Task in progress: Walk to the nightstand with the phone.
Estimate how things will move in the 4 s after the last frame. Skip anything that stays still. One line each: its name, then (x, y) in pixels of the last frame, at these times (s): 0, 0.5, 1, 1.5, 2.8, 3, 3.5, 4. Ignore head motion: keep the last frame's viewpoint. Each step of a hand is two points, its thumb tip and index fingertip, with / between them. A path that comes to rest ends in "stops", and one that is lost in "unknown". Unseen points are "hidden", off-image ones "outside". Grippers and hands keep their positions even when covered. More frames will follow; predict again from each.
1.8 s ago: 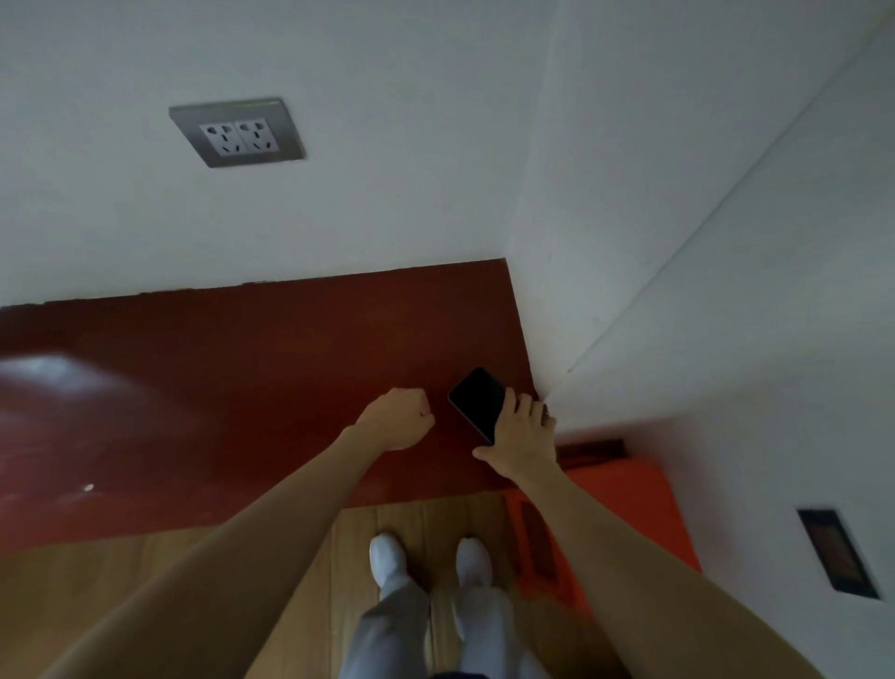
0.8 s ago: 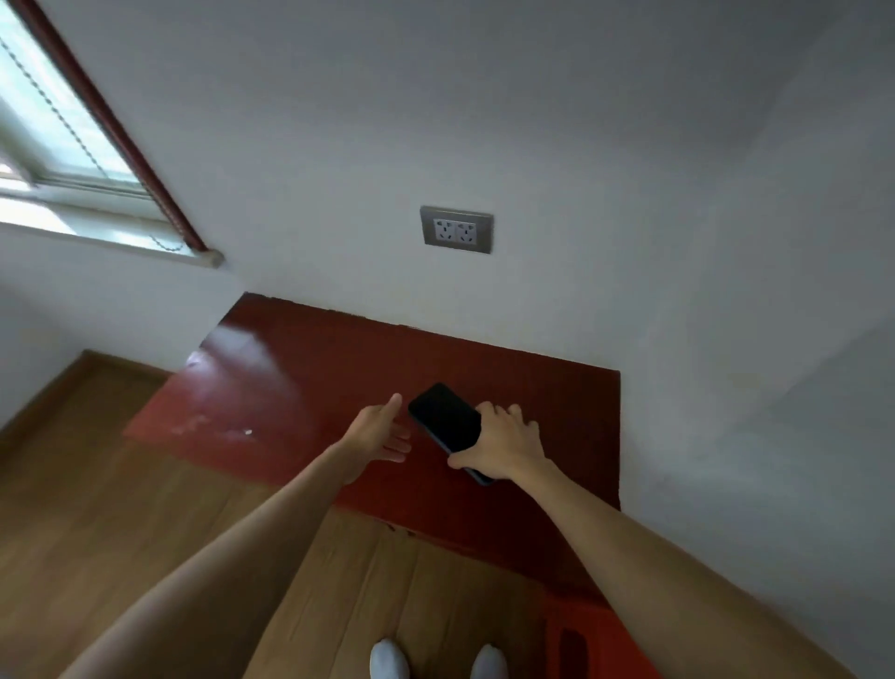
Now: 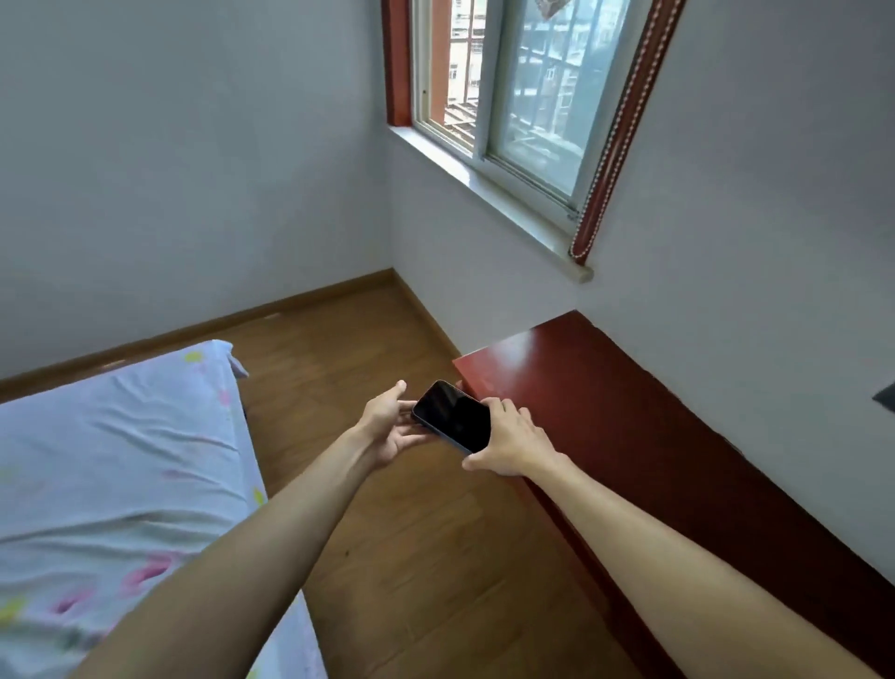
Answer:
black smartphone: (461, 420) (356, 339) (311, 247) (265, 195) (118, 139) (78, 147) outside outside
left hand: (407, 386)/(429, 414) (300, 325)/(324, 342) (258, 236)/(279, 254) (224, 192)/(239, 207) (81, 135)/(93, 144) (41, 141)/(49, 152) outside outside
right hand: (461, 464)/(483, 403) (361, 371)/(374, 325) (318, 270)/(323, 237) (271, 213)/(279, 189) (133, 145)/(127, 134) (97, 149)/(85, 139) outside outside

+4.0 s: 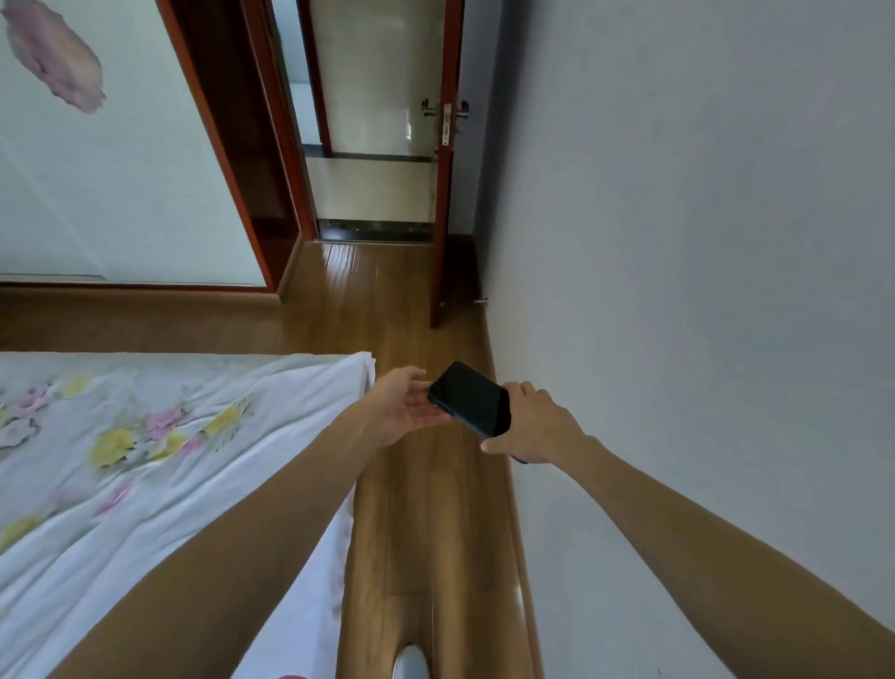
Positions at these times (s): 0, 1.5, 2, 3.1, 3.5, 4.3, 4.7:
black smartphone: (480, 405) (394, 164) (360, 132) (145, 119) (52, 121) outside outside
left hand: (428, 377)/(436, 384) (364, 151)/(370, 161) (334, 127)/(339, 135) (115, 112)/(124, 123) (19, 116)/(29, 117) outside outside
right hand: (480, 446)/(501, 395) (396, 180)/(405, 162) (368, 145)/(365, 128) (165, 126)/(146, 116) (78, 127)/(49, 116) outside outside

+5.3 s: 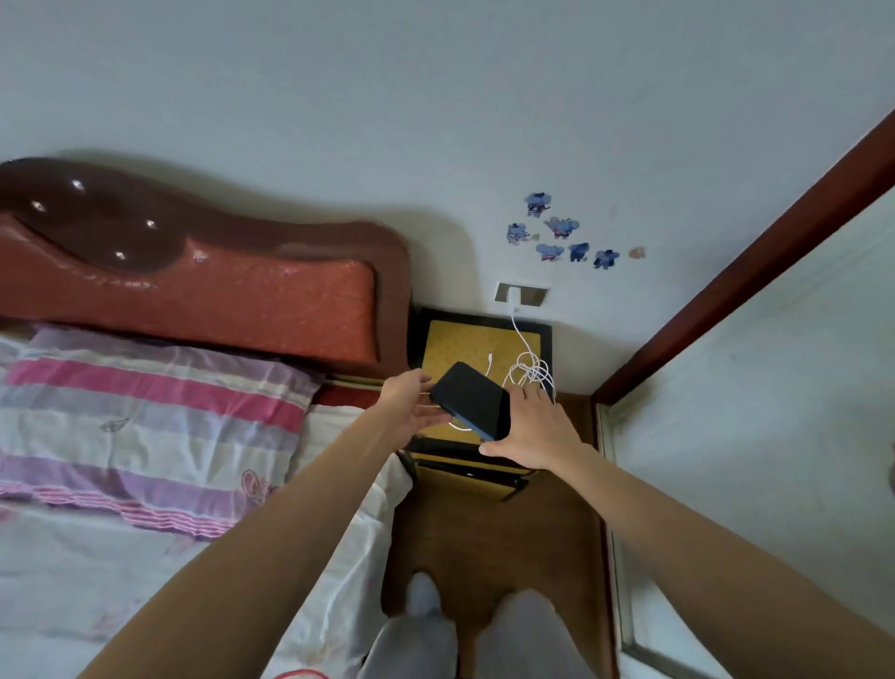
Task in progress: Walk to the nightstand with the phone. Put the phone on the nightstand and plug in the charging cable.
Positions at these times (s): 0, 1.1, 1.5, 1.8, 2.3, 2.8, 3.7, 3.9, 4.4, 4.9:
black smartphone: (478, 403) (449, 350) (450, 346) (455, 349) (455, 349) (455, 349) (444, 366) (451, 368) (467, 359) (465, 347)
white charging cable: (527, 374) (527, 374) (527, 374) (527, 374) (527, 374) (525, 379) (515, 366) (515, 360) (518, 353) (523, 359)
left hand: (428, 380)/(434, 387) (425, 345)/(429, 346) (432, 350)/(436, 351) (426, 382)/(427, 391) (435, 396)/(433, 407) (418, 395)/(421, 405) (432, 340)/(459, 358) (440, 339)/(462, 358) (453, 336)/(474, 352) (467, 323)/(482, 337)
right hand: (479, 444)/(506, 393) (446, 373)/(468, 348) (449, 362)/(470, 344) (486, 378)/(487, 375) (485, 378)/(483, 383) (485, 358)/(483, 358) (439, 364)/(465, 365) (473, 353)/(476, 371) (483, 350)/(474, 361) (487, 366)/(480, 380)

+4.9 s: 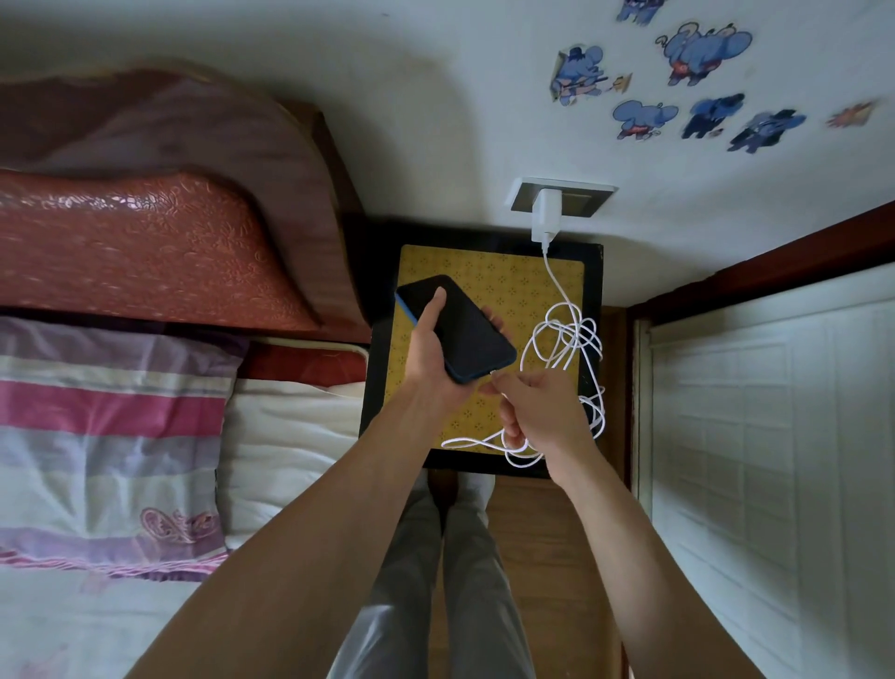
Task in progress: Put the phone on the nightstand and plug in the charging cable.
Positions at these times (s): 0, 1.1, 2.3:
black smartphone: (457, 329) (447, 340) (470, 362)
white charging cable: (566, 358) (566, 361) (569, 390)
left hand: (459, 288)/(488, 308) (448, 297)/(486, 329) (431, 345)/(426, 350)
right hand: (500, 376)/(487, 404) (477, 376)/(478, 408) (486, 371)/(512, 343)

